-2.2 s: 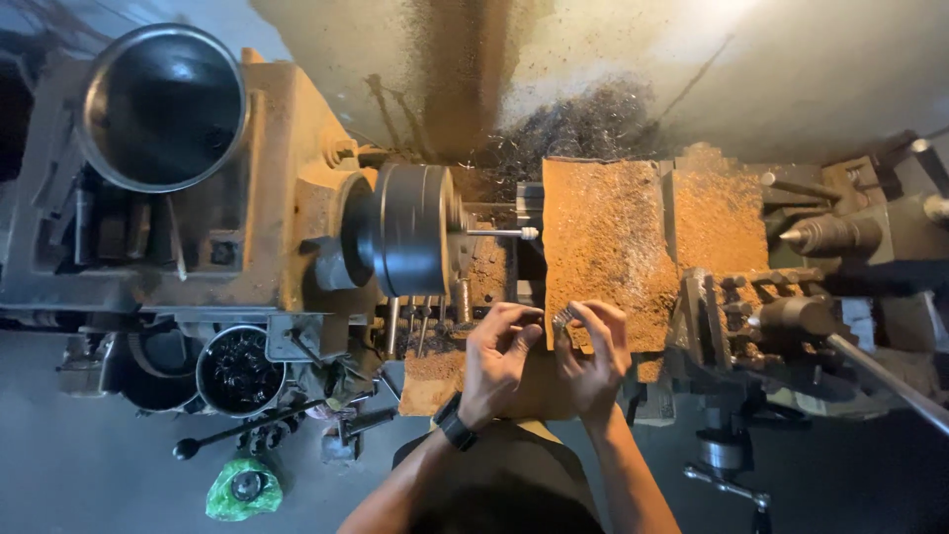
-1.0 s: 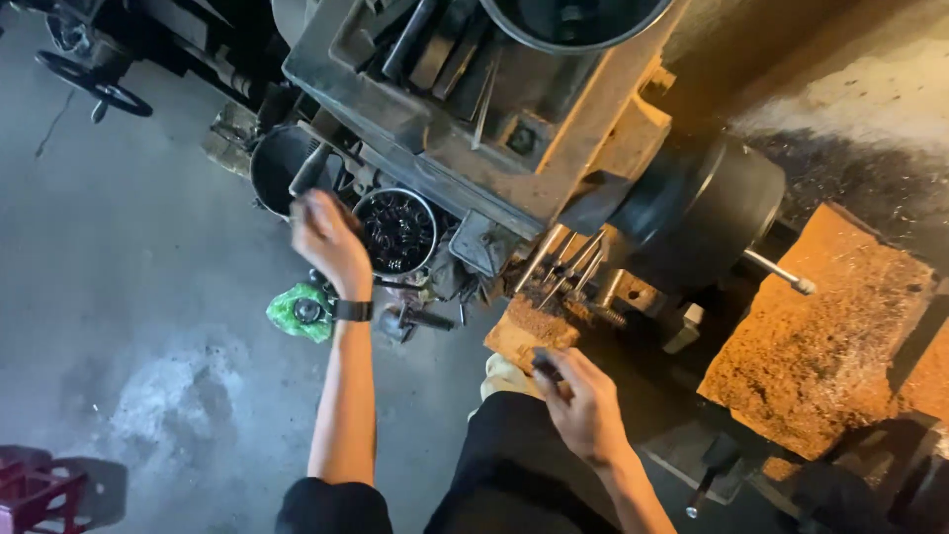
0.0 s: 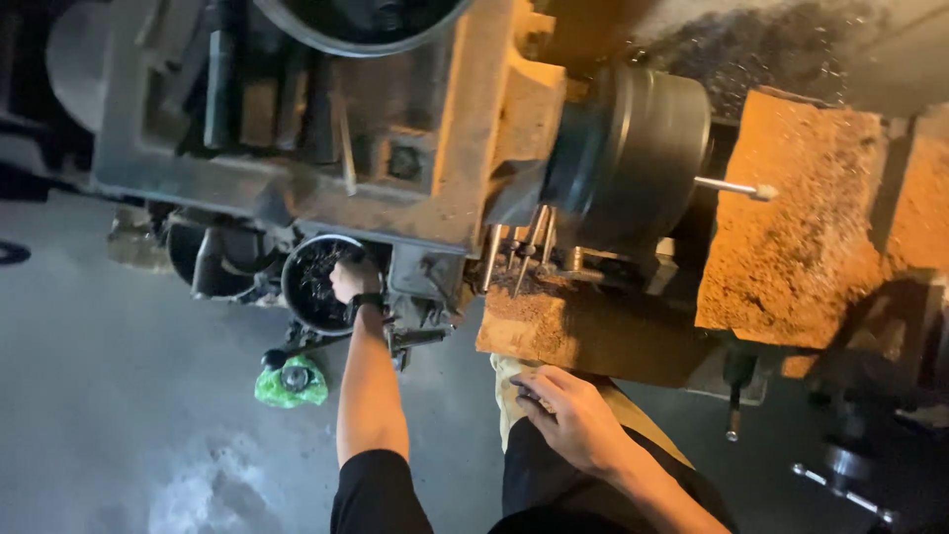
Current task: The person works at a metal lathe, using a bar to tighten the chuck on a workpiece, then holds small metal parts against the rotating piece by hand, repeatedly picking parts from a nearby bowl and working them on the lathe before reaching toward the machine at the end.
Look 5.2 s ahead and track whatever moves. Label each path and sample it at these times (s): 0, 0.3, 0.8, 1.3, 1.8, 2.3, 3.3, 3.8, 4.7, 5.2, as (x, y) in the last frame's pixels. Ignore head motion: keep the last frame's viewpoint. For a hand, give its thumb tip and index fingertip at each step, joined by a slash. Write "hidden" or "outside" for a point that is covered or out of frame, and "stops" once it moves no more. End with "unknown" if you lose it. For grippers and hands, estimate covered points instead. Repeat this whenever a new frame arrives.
small shiny metal ring: hidden hidden (623, 370) (779, 313) (753, 189) (754, 187) (755, 184) stops
small dark abrasive strip: (525, 390) (535, 386) (639, 360) (759, 311) hidden hidden hidden hidden hidden hidden
left hand: (370, 255)/(359, 269) (364, 269)/(353, 269) (618, 386)/(602, 347) (784, 343)/(791, 292) (751, 216)/(772, 168) (766, 190)/(773, 167) stops
right hand: (523, 404)/(520, 382) (533, 403)/(526, 378) (658, 365)/(629, 353) (772, 318)/(756, 296) (755, 192)/(741, 183) (741, 186)/(718, 191) (748, 188)/(724, 189) (751, 189)/(728, 183) (747, 184)/(723, 185) (746, 183)/(722, 183)

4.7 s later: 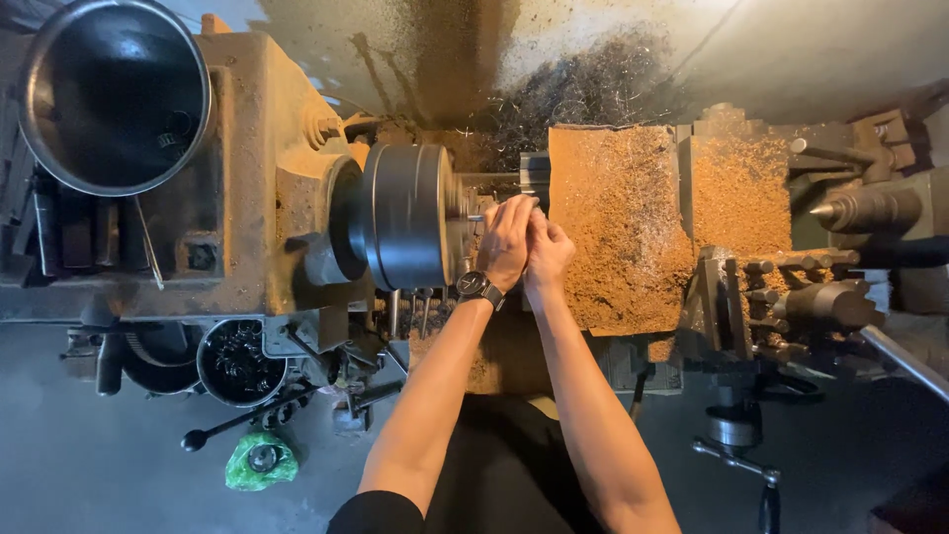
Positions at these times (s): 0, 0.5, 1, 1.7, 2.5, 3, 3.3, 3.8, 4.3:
small shiny metal ring: (535, 208) (537, 208) (537, 213) hidden hidden (549, 237) (586, 263) (555, 277) (539, 216)
left hand: (530, 219)/(532, 200) (529, 218)/(532, 200) (532, 218)/(532, 202) (532, 218)/(533, 200) (532, 219)/(534, 200) (537, 259)/(539, 230) (549, 286)/(555, 282) (547, 282)/(554, 284) (540, 241)/(530, 198)
right hand: (539, 212)/(528, 215) (538, 211)/(527, 213) (539, 215)/(529, 215) (539, 213)/(528, 215) (540, 211)/(530, 215) (565, 219)/(558, 226) (575, 269)/(594, 248) (556, 299)/(566, 270) (554, 221)/(555, 211)

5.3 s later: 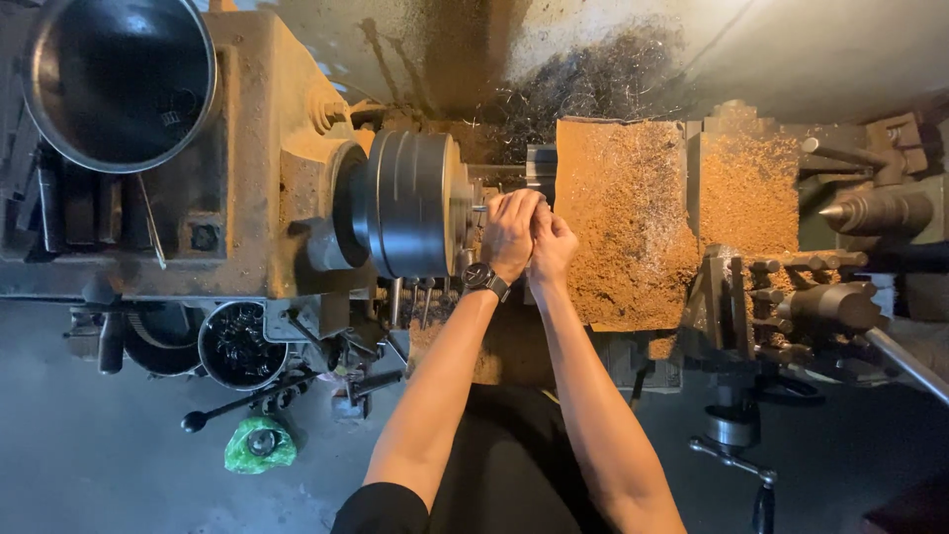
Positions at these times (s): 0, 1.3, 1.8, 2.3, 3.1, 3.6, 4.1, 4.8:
small shiny metal ring: hidden (540, 207) (540, 202) hidden hidden (542, 207) (542, 208) (599, 299)
left hand: (533, 209)/(537, 193) (532, 213)/(534, 194) (531, 212)/(532, 191) (532, 210)/(534, 193) (532, 212)/(535, 192) (534, 211)/(537, 195) (534, 212)/(535, 195) (552, 319)/(553, 306)
right hand: (544, 207)/(532, 209) (542, 210)/(533, 210) (541, 206)/(529, 213) (542, 205)/(531, 212) (541, 208)/(529, 214) (543, 205)/(531, 210) (542, 208)/(532, 208) (590, 308)/(612, 283)

